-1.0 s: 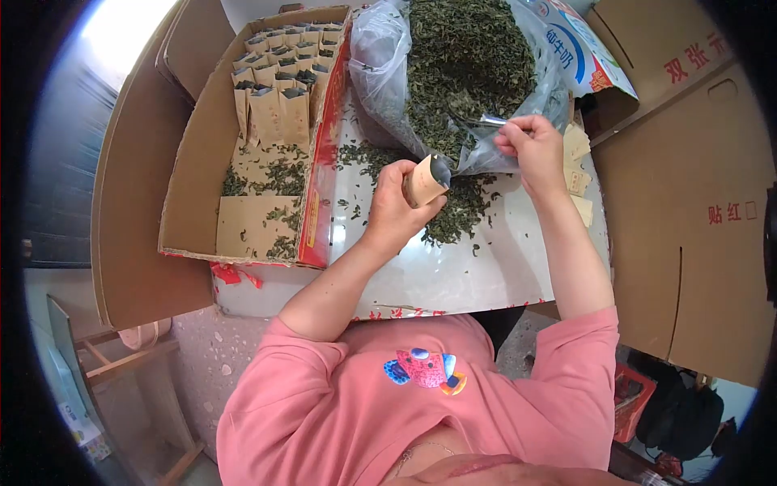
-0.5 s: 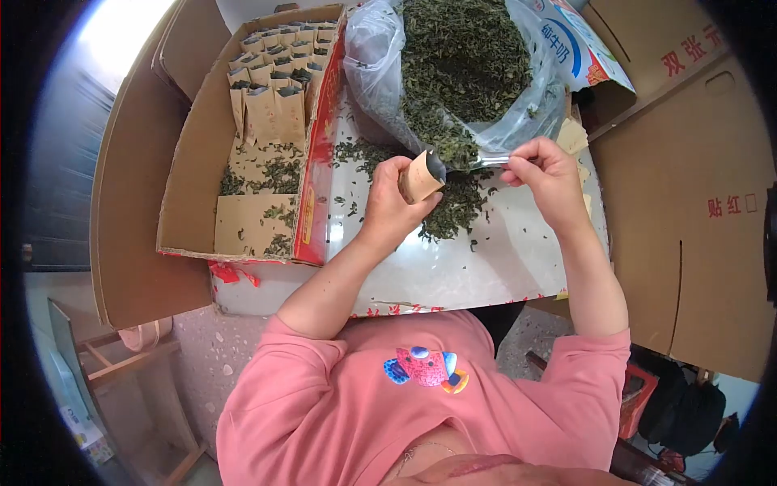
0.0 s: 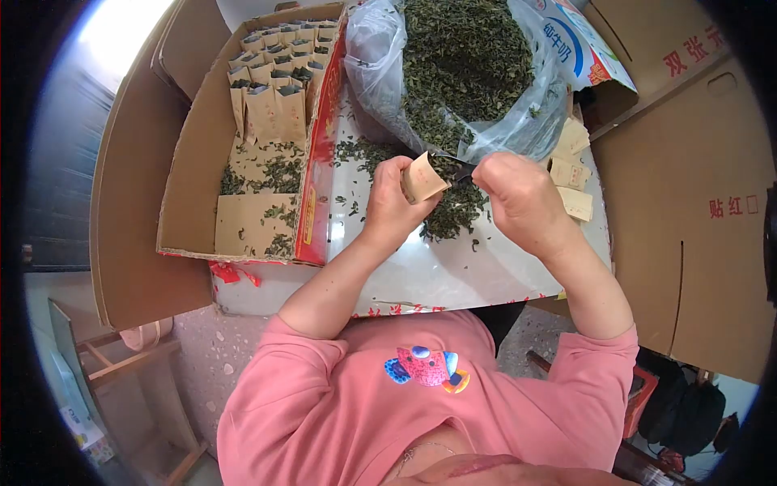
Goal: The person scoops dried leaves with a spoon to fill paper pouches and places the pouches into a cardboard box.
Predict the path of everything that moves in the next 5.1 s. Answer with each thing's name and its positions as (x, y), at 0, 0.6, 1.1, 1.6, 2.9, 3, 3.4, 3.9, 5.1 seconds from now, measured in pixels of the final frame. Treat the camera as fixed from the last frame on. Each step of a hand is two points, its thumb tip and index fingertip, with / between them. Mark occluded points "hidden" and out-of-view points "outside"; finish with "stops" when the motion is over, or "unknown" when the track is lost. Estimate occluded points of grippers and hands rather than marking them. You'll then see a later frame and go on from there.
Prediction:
metal spoon: (463, 171) (461, 173) (494, 116) (468, 108) (464, 164) (456, 172) (464, 175) (480, 189) (465, 187)
brown paper pouch: (424, 179) (423, 180) (424, 181) (425, 181) (420, 177) (420, 181) (420, 183) (416, 183) (436, 189)
right hand: (493, 179)/(487, 176) (495, 198)/(481, 190) (512, 125)/(508, 122) (477, 104)/(477, 104) (495, 190)/(484, 182) (486, 201)/(473, 193) (497, 201)/(483, 192) (506, 195)/(507, 195) (495, 226)/(489, 211)

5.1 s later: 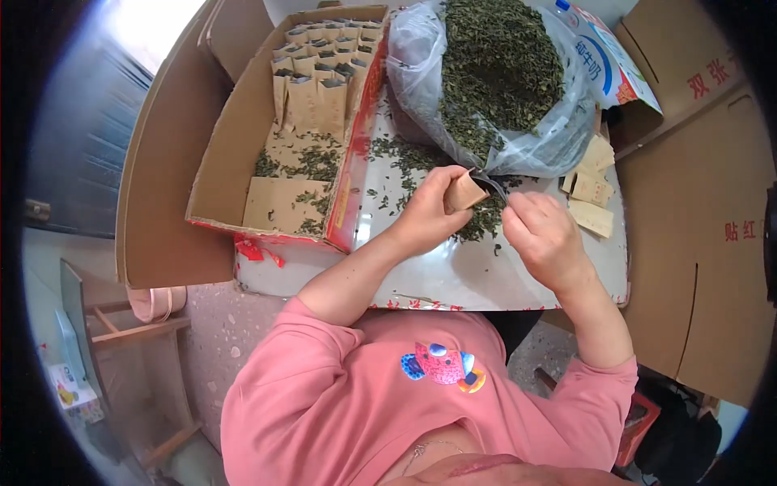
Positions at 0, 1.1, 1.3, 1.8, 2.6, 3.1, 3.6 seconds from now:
metal spoon: (494, 185) (528, 235) (527, 234) (527, 229) (545, 230) stops
brown paper pouch: (465, 191) (279, 83) (269, 103) (279, 106) (348, 110) stops
left hand: (469, 214)/(463, 172) (312, 104)/(279, 80) (287, 116)/(261, 100) (295, 118)/(270, 110) (480, 301)/(507, 256) (590, 277)/(602, 258) (658, 389)/(668, 381)
right hand: (519, 227)/(514, 212) (542, 246)/(543, 243) (540, 245)/(541, 244) (541, 244)/(542, 241) (607, 236)/(615, 231) (596, 271)/(602, 262) (599, 202)/(598, 196)

